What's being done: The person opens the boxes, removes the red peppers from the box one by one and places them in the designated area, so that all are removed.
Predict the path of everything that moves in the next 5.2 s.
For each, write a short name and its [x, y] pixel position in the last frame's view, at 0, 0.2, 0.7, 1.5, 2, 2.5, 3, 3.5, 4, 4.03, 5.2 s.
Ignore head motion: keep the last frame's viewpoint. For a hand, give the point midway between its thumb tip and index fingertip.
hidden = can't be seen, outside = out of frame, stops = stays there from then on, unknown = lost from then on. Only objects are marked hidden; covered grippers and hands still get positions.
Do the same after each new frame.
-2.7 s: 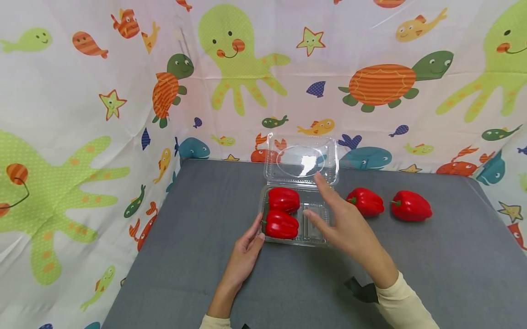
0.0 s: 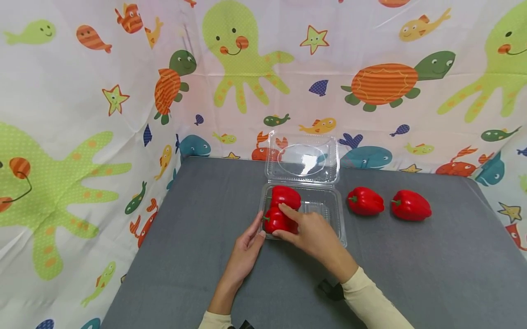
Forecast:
red bell pepper: [281, 221] [280, 219] [281, 218] [288, 214] [302, 209] [315, 205] [329, 202] [345, 200] [360, 200] [361, 200] [374, 213]
right hand: [280, 220] [280, 218] [281, 218] [290, 215] [305, 207] [318, 205] [333, 203] [349, 201] [365, 202] [365, 202] [376, 212]

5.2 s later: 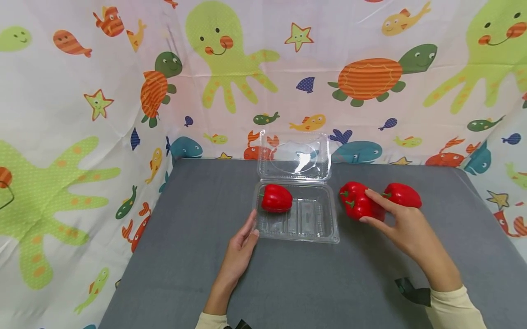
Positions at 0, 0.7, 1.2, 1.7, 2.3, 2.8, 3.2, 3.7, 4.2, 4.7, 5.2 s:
red bell pepper: [364, 207] [364, 216] [364, 221] stops
right hand: [366, 206] [367, 216] [365, 222] [363, 223] [363, 222] [363, 221] [357, 216] [329, 205] [309, 198] [289, 201] [284, 198]

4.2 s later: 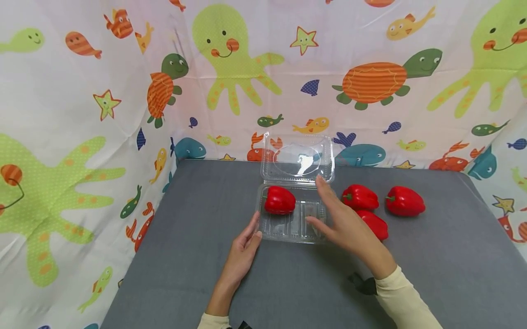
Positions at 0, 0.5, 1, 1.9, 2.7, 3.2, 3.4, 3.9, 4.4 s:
right hand: [312, 200] [293, 203] [288, 200] [276, 202] [277, 198] [278, 199] [278, 199] [279, 200] [284, 198]

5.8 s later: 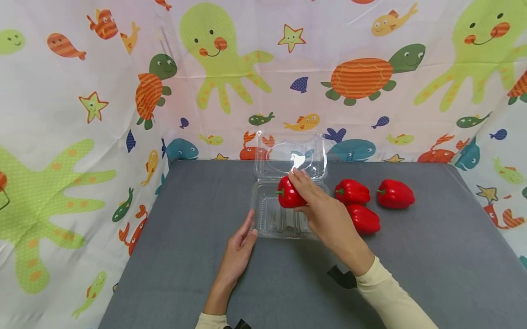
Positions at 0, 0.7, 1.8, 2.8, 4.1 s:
red bell pepper: [293, 192] [308, 189] [340, 188] [375, 188] [399, 206]
right hand: [295, 194] [311, 193] [341, 190] [377, 187] [399, 206]

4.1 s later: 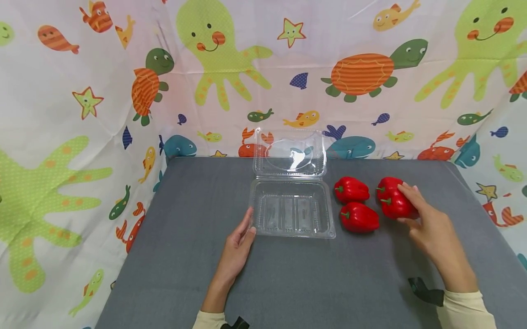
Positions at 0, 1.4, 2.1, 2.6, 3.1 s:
red bell pepper: [399, 204] [400, 216] stops
right hand: [399, 204] [396, 216] [398, 214] [377, 194] [359, 172]

